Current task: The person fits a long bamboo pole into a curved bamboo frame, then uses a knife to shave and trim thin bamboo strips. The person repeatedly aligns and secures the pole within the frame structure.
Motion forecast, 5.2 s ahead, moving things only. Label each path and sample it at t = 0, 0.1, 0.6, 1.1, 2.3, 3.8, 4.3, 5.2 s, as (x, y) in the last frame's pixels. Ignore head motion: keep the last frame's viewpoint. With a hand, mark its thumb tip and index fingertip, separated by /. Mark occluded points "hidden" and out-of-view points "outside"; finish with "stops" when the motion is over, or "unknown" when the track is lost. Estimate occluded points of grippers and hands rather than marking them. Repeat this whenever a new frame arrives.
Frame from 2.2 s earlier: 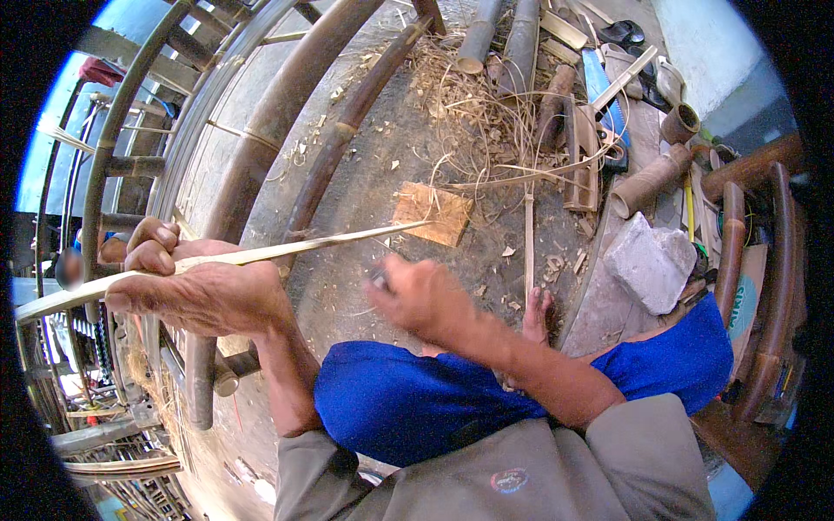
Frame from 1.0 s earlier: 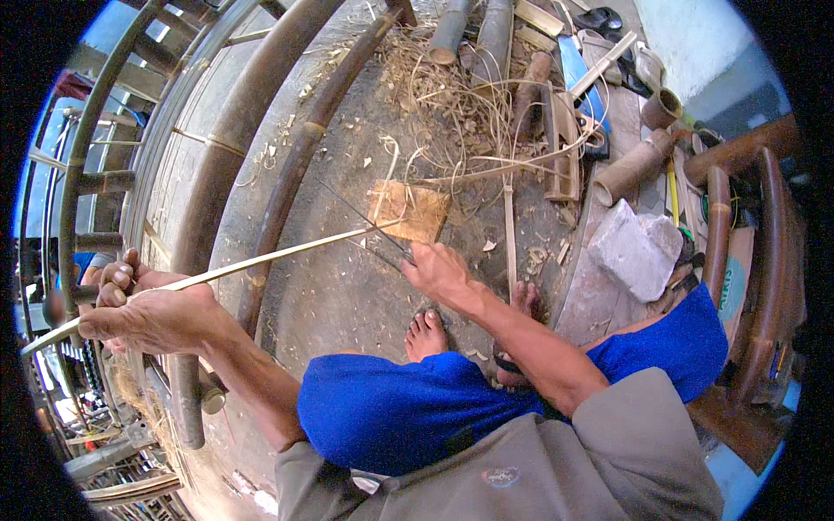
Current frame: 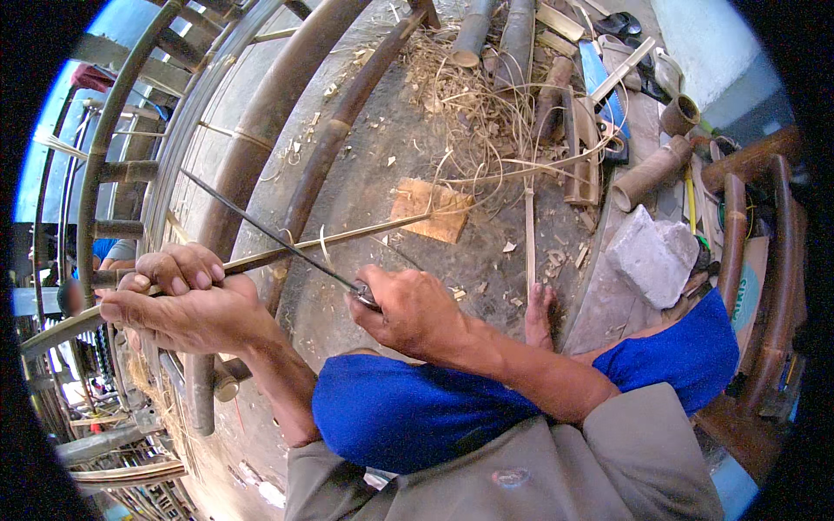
long thin bamboo strip: (195, 276) (196, 278) (192, 280) (197, 268) (197, 287) (188, 284) (204, 284) (238, 261)
long-bladed machete: (293, 250) (282, 274) (425, 245) (283, 241) (340, 285) (443, 228) (487, 207) (465, 174)
left hand: (95, 296)/(149, 280) (96, 307)/(150, 290) (99, 306)/(150, 286) (102, 282)/(161, 286) (104, 308)/(152, 299) (103, 299)/(156, 303) (191, 253)/(229, 254) (233, 272)/(217, 283)
right hand: (347, 305)/(371, 292) (355, 301)/(376, 289) (445, 260)/(459, 259) (337, 290)/(362, 279) (369, 301)/(391, 291) (457, 256)/(468, 252) (481, 227)/(497, 225) (321, 118)/(340, 80)

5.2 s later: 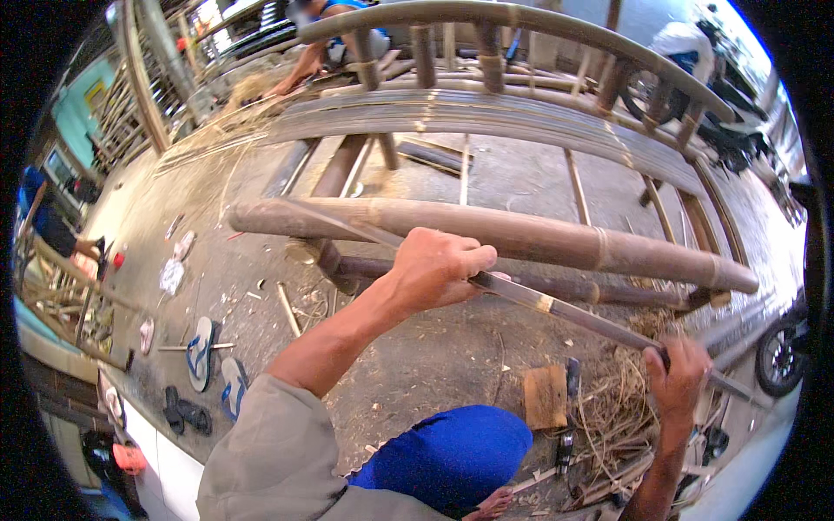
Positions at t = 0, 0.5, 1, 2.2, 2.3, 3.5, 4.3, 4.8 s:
long thin bamboo strip: (502, 287) (468, 237) (449, 210) (479, 210) (481, 207) (525, 235) (593, 242) (643, 237)
left hand: (483, 278)/(469, 264) (412, 233)/(399, 211) (422, 218)/(394, 197) (435, 208)/(412, 202) (439, 208)/(414, 199) (486, 249)/(457, 208) (559, 247)/(537, 216) (565, 218)/(544, 207)
right hand: (645, 350)/(665, 342) (635, 289)/(658, 299) (617, 226)/(648, 229) (593, 232)/(626, 232) (591, 224)/(626, 225) (666, 240)/(668, 248) (661, 237)/(666, 241) (706, 235)/(708, 249)

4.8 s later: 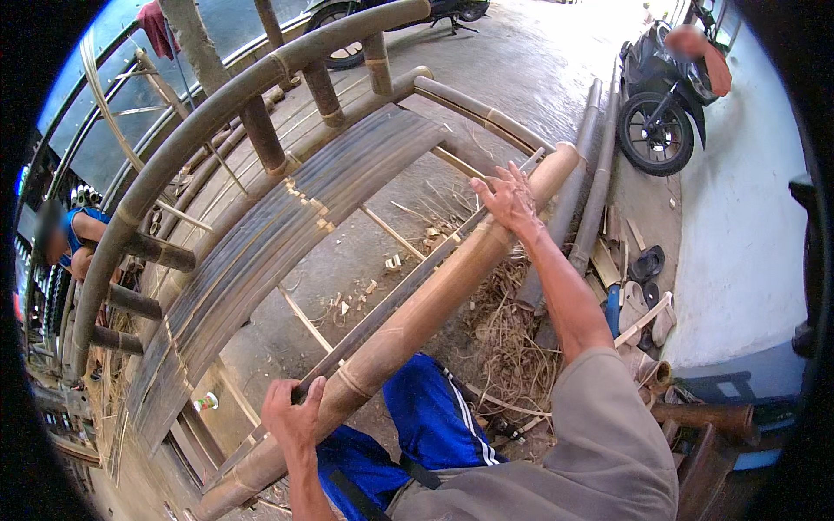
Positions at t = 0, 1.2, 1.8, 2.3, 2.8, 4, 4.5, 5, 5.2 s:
long thin bamboo strip: (397, 294) (395, 303) (409, 294) (369, 335) (324, 378) (378, 329) (372, 331) (359, 338) (365, 332)
left hand: (319, 382)/(299, 389) (367, 398)/(315, 362) (369, 406)/(320, 365) (374, 398)/(323, 359) (347, 431)/(287, 396) (343, 443)/(291, 396) (340, 438)/(283, 393) stops
right hand: (474, 183)/(490, 179) (476, 192)/(493, 179) (515, 168)/(521, 175) (436, 268)/(434, 243) (408, 322)/(397, 280) (351, 368)/(353, 325) (351, 368)/(354, 329) (361, 352)/(364, 322) (382, 319)/(388, 297)

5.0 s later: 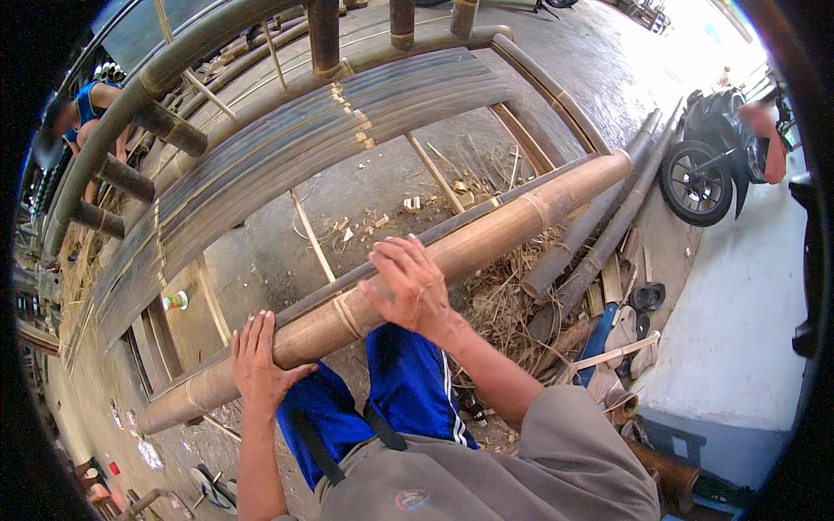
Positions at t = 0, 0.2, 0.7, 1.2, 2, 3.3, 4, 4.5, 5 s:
long thin bamboo strip: (365, 270) (373, 265) (384, 251) (407, 227) (423, 343) (401, 357) (427, 326) (380, 362) (353, 396)
short curved knife with wooden handle: hidden hidden hidden hidden hidden hidden (541, 468) (431, 421) (395, 453)
left hand: (309, 370)/(268, 314) (310, 369)/(268, 314) (280, 318)/(258, 320) (256, 329)/(235, 338) (373, 375)/(372, 375) (446, 306)/(437, 300) (441, 319)/(439, 312) (381, 370)/(388, 335) (364, 426)/(364, 381)
right hand: (365, 286)/(377, 254) (398, 257)/(410, 236) (425, 209)/(445, 216) (441, 183)/(470, 207) (391, 332)/(412, 344) (533, 493)/(536, 497) (559, 459)/(555, 455) (431, 400)/(409, 403) (387, 421)/(373, 441)

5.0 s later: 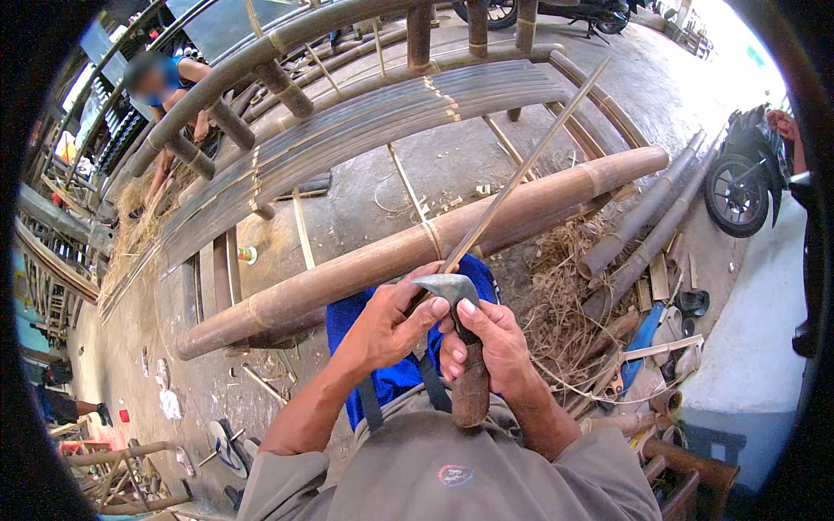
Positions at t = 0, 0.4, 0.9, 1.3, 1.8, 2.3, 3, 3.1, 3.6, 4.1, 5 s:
long thin bamboo strip: (437, 276) (444, 309) (432, 267) (427, 280) (433, 281) (423, 283) (431, 295) (441, 304) (439, 271) (437, 294) (420, 312)
short curved knife with wooden handle: (467, 339) (527, 293) (469, 335) (454, 342) (462, 336) (495, 317) (498, 290) (645, 230) (463, 331) (519, 285) (515, 276)
left hand: (443, 300)/(446, 271) (449, 322)/(438, 326) (429, 280)/(433, 267) (421, 313)/(430, 280) (439, 314)/(426, 306) (423, 298)/(424, 275) (429, 314)/(432, 288) (442, 322)/(445, 295) (437, 284)/(446, 267) (426, 313)/(433, 309) (415, 315)/(418, 311)
right hand: (466, 297)/(447, 325) (561, 242)/(539, 255) (468, 299)/(451, 324) (454, 311)/(438, 335) (463, 312)/(447, 332) (502, 286)/(482, 309) (534, 234)/(512, 251) (693, 186)/(661, 186) (462, 291)/(448, 318) (542, 235)/(515, 255) (525, 237)/(500, 256)

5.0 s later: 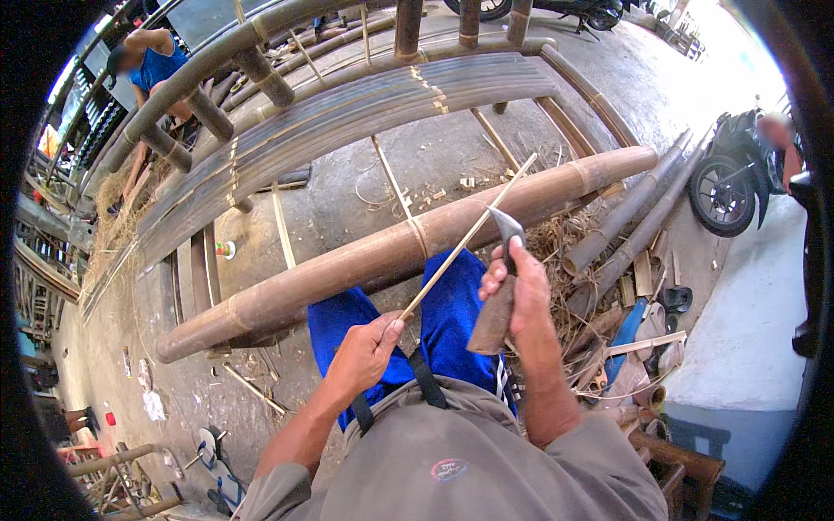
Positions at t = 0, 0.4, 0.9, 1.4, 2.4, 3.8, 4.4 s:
long thin bamboo strip: (407, 313) (413, 285) (397, 312) (420, 281) (404, 276) (417, 311) (420, 265)
short curved knife with wooden handle: (504, 276) (441, 337) (535, 256) (447, 340) (451, 316) (589, 184) (442, 320)
left hand: (402, 317)/(404, 311) (407, 298)/(409, 299) (391, 326)/(393, 307) (417, 299)/(421, 276) (405, 291)/(398, 293) (405, 339)/(404, 318) (411, 281)/(413, 273)
right hand: (515, 237)/(490, 256) (436, 302)/(424, 325) (550, 223)/(527, 238) (443, 302)/(429, 329) (455, 277)/(434, 305) (609, 147)/(588, 158) (442, 282)/(424, 308)

